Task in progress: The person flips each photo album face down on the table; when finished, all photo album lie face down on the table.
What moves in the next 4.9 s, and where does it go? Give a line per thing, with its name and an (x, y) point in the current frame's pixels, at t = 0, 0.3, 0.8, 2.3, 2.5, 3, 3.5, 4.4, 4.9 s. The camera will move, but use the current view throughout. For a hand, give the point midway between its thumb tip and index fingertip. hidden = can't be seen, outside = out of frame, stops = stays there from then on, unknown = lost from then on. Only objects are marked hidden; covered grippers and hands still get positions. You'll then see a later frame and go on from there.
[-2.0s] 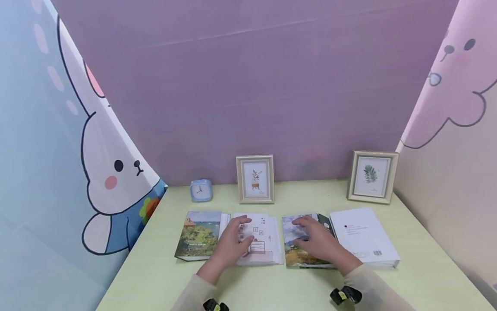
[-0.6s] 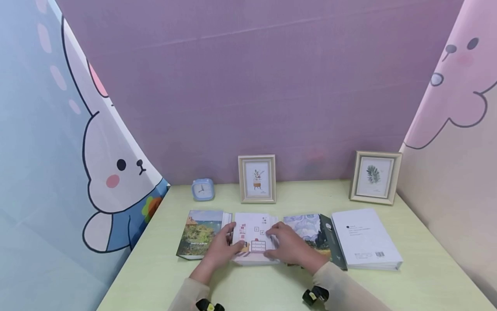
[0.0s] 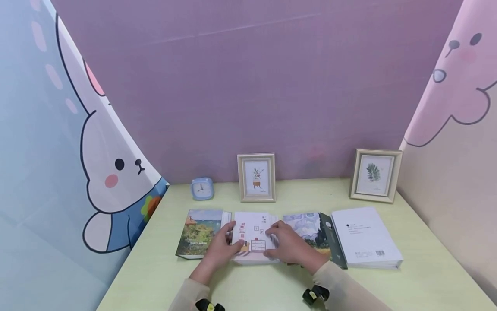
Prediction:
pink and white illustrated photo album: (255, 237) (255, 236) (256, 235) (255, 231) (254, 231) (253, 230) (252, 229) (257, 230) (265, 231)
left hand: (238, 231) (239, 231) (239, 228) (236, 221) (237, 224) (240, 228) (242, 229) (248, 231) (255, 236)
right hand: (263, 244) (263, 244) (262, 242) (256, 236) (256, 235) (255, 232) (254, 229) (261, 223) (270, 224)

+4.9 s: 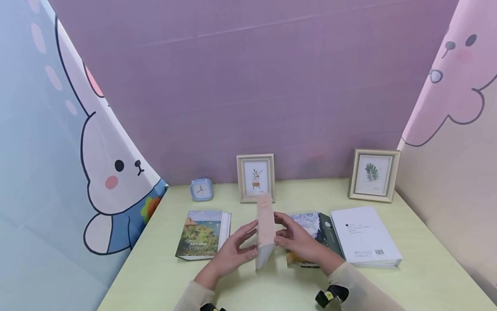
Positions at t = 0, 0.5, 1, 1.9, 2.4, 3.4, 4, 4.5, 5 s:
right hand: (270, 224) (274, 224) (275, 224) (276, 227) (276, 229) (276, 234) (276, 239) stops

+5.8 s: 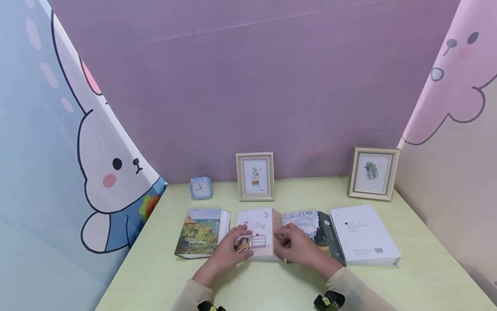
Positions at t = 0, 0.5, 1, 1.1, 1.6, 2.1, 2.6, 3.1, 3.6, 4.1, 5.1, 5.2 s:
left hand: (250, 242) (244, 235) (221, 224) (215, 223) (201, 220) (190, 220) (186, 222) (183, 223) (184, 225) (187, 229) (187, 224) (187, 224)
right hand: (272, 243) (272, 237) (264, 233) (262, 232) (256, 232) (248, 231) (238, 236) (229, 243) (219, 249) (213, 257) stops

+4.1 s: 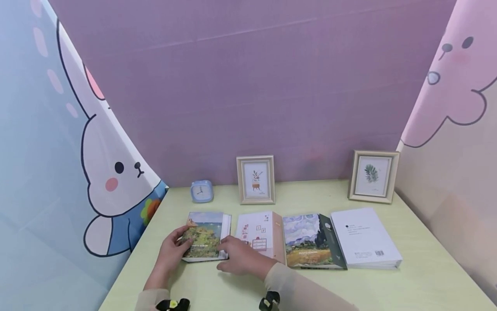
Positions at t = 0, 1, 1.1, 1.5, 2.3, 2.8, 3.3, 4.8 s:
green coastal painting photo album: (207, 236) (207, 232) (206, 232) (204, 231) (206, 229) (207, 228) (210, 228) (217, 230)
left hand: (188, 232) (189, 227) (188, 227) (184, 223) (188, 220) (194, 219) (200, 221) (208, 229)
right hand: (214, 260) (215, 258) (214, 258) (211, 255) (209, 247) (208, 240) (212, 232) (222, 222)

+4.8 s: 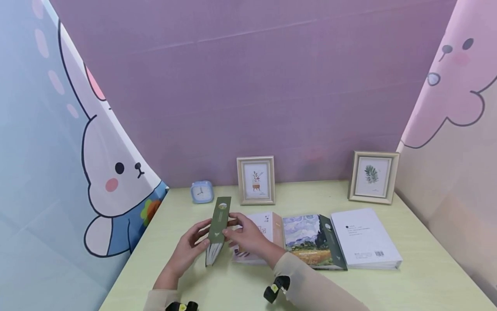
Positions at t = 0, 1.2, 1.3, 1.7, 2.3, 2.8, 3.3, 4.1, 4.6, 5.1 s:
green coastal painting photo album: (217, 231) (212, 233) (212, 233) (212, 235) stops
left hand: (209, 229) (208, 241) (208, 242) (208, 244) (208, 247) (210, 247) (210, 247) (208, 240) (204, 233) (206, 226)
right hand: (222, 223) (224, 235) (224, 236) (224, 240) (223, 245) (222, 248) (223, 248) (239, 238) (268, 226) (309, 221)

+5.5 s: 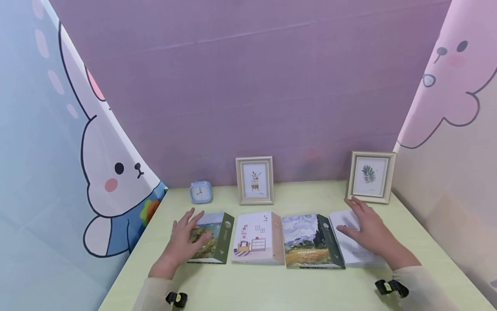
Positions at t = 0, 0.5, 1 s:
right hand: (340, 213) (360, 213) (364, 211)

